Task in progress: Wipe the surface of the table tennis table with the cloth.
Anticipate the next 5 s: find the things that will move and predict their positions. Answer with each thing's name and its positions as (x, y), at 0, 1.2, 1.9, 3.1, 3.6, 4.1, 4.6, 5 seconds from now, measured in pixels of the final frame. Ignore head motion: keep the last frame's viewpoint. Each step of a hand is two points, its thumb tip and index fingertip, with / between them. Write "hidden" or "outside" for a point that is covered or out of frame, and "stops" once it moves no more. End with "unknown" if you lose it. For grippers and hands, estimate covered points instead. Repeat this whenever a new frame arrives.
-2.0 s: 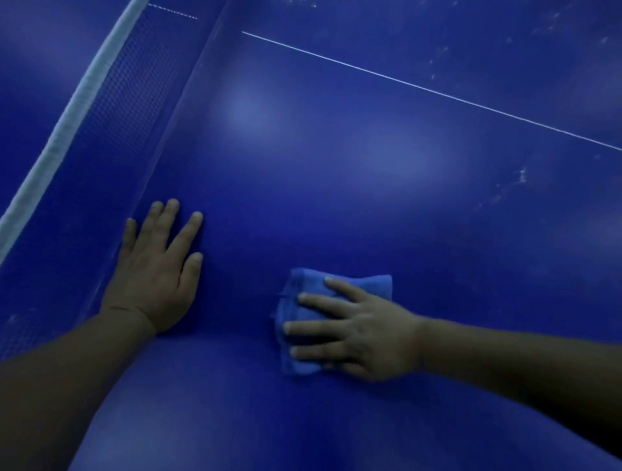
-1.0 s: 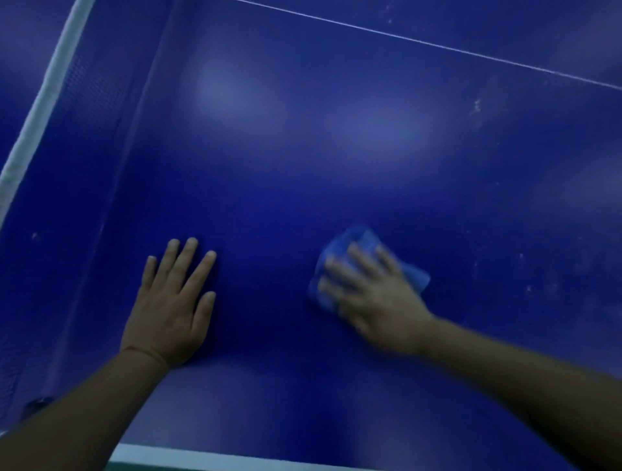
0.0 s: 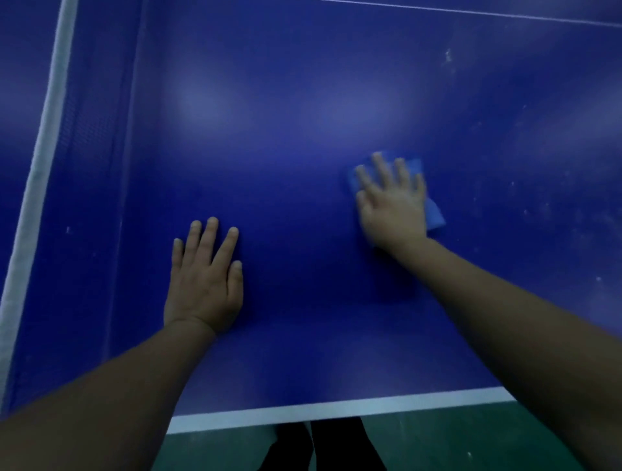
blue cleaning cloth: (395, 196) (392, 339) (537, 355) (564, 259) (559, 335) (532, 299) (375, 245) (539, 148)
left hand: (235, 261)/(227, 228) (238, 263)/(228, 226) (359, 368)/(347, 317) (351, 364)/(342, 320) (353, 362)/(343, 318) (355, 363)/(344, 318) (356, 348)/(340, 306) (377, 248)/(346, 221)
right hand: (357, 194)/(354, 168) (362, 346)/(363, 312) (505, 341)/(508, 312) (542, 240)/(554, 221) (531, 319)/(537, 293) (502, 287)/(505, 260) (355, 272)/(337, 247) (518, 133)/(521, 118)

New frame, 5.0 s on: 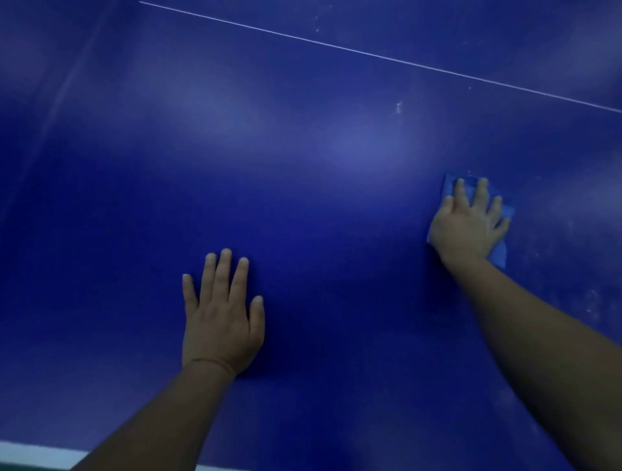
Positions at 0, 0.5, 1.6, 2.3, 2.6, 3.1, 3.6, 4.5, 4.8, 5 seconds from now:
blue cleaning cloth: (471, 219) (496, 210) (477, 155) (322, 141) (457, 112) (435, 120) (400, 84) (381, 152) (390, 207) (394, 142)
right hand: (449, 200)/(460, 185) (473, 195)/(480, 178) (458, 141)/(470, 124) (294, 142)/(289, 122) (437, 101)/(448, 87) (415, 107)/(423, 90) (380, 74)/(389, 61) (357, 165)/(347, 145) (376, 235)/(355, 219) (364, 140)/(360, 119)

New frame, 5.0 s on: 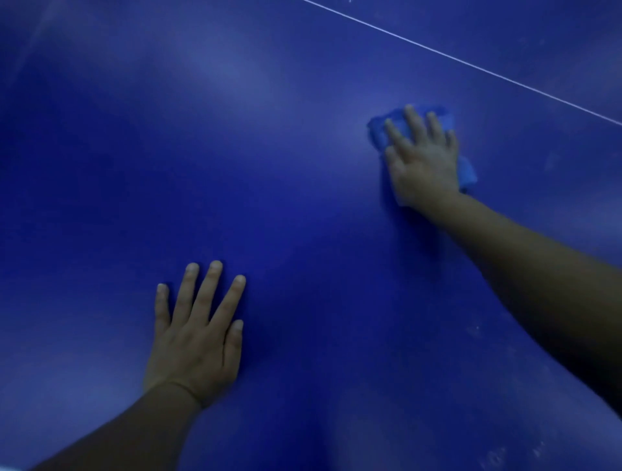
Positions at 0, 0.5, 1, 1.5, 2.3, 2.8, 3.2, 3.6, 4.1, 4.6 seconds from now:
blue cleaning cloth: (420, 154) (497, 208) (486, 265) (453, 395) (379, 426) outside outside outside outside outside
left hand: (236, 320)/(234, 278) (235, 321)/(233, 278) (238, 322)/(235, 276) (243, 410)/(243, 342) outside/(259, 410) outside/(324, 436) outside/(322, 437) outside/(322, 434) outside/(319, 432) outside/(319, 433)
right hand: (386, 148)/(385, 121) (469, 198)/(471, 172) (455, 256)/(456, 226) (414, 387)/(410, 347) (344, 425)/(353, 380) outside/(497, 459) outside outside/(528, 467) outside outside

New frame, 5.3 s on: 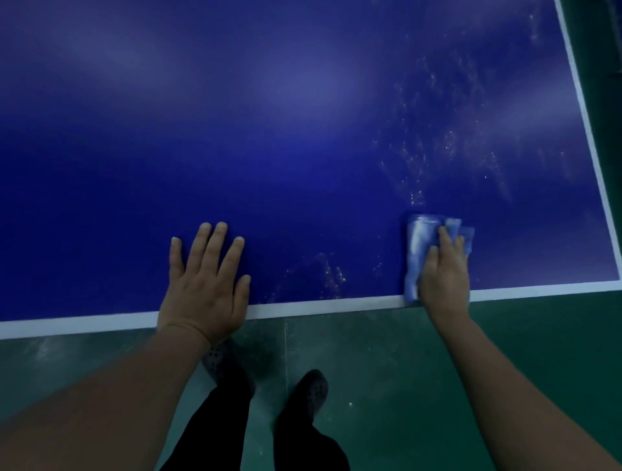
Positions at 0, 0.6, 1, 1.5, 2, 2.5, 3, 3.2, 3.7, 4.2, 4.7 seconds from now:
blue cleaning cloth: (435, 253) (439, 256) (394, 256) (333, 217) (276, 200) (352, 240) (330, 234) (340, 188) (358, 32) (337, 25) outside
left hand: (244, 276)/(232, 242) (245, 276)/(232, 242) (231, 277)/(224, 242) (162, 284)/(148, 247) (163, 283)/(148, 249) (166, 283)/(151, 250) (172, 271)/(155, 237) (225, 214)/(211, 187) (275, 84)/(254, 56) (278, 71)/(252, 49) (273, 81)/(252, 62)
right hand: (432, 249)/(442, 230) (430, 243)/(438, 228) (373, 258)/(380, 223) (312, 225)/(304, 190) (248, 210)/(235, 181) (321, 228)/(331, 200) (304, 250)/(290, 223) (317, 204)/(299, 183) (331, 31)/(325, 8) (309, 28)/(296, 12) outside

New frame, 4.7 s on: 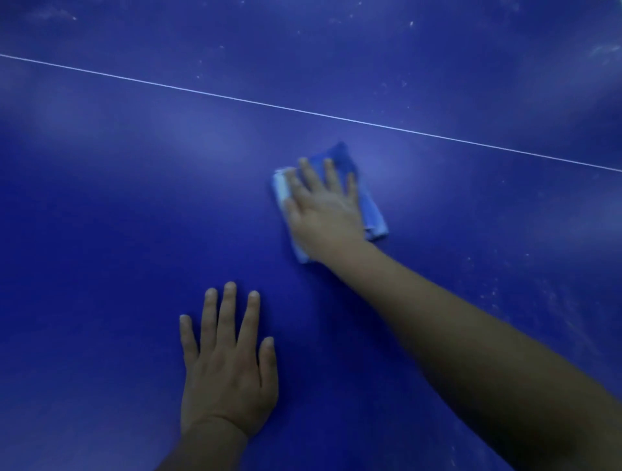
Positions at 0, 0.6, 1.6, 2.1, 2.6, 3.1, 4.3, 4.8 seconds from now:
blue cleaning cloth: (328, 202) (467, 170) (529, 181) (505, 239) (510, 270) (465, 299) (526, 271) (534, 265)
left hand: (266, 338)/(249, 296) (268, 339)/(250, 296) (271, 336)/(251, 295) (271, 337)/(249, 293) (268, 337)/(248, 293) (268, 340)/(249, 292) (271, 365)/(273, 320) (278, 367)/(280, 327)
right hand: (291, 196)/(293, 168) (451, 147)/(467, 133) (505, 166)/(515, 143) (472, 239)/(460, 210) (476, 263)/(465, 234) (424, 302)/(409, 264) (490, 254)/(491, 225) (498, 252)/(503, 220)

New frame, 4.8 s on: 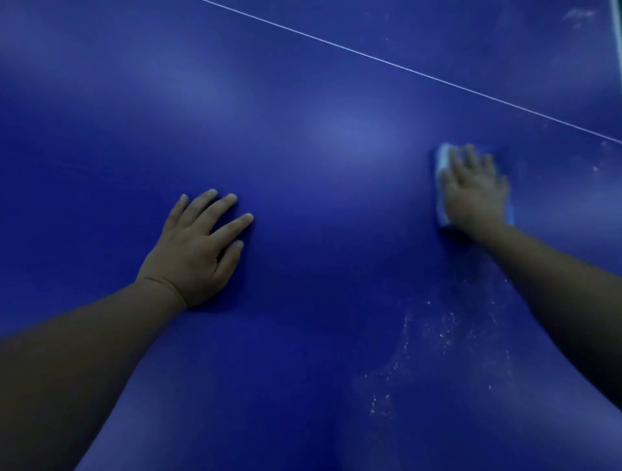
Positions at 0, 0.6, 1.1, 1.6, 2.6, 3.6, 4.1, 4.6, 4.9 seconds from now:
blue cleaning cloth: (472, 188) (446, 252) (401, 265) (406, 281) (360, 389) (320, 398) outside outside outside
left hand: (238, 242)/(244, 217) (226, 266)/(221, 228) (144, 423)/(138, 372) (140, 422)/(141, 370) (146, 425)/(148, 365) (147, 427)/(151, 366) (155, 430)/(160, 370) (153, 434)/(154, 370) (137, 440)/(126, 372)
right hand: (444, 174)/(454, 149) (412, 247)/(408, 214) (358, 269)/(362, 227) (367, 285)/(365, 244) (319, 402)/(308, 357) (274, 401)/(276, 350) outside/(482, 451) outside outside/(400, 463)

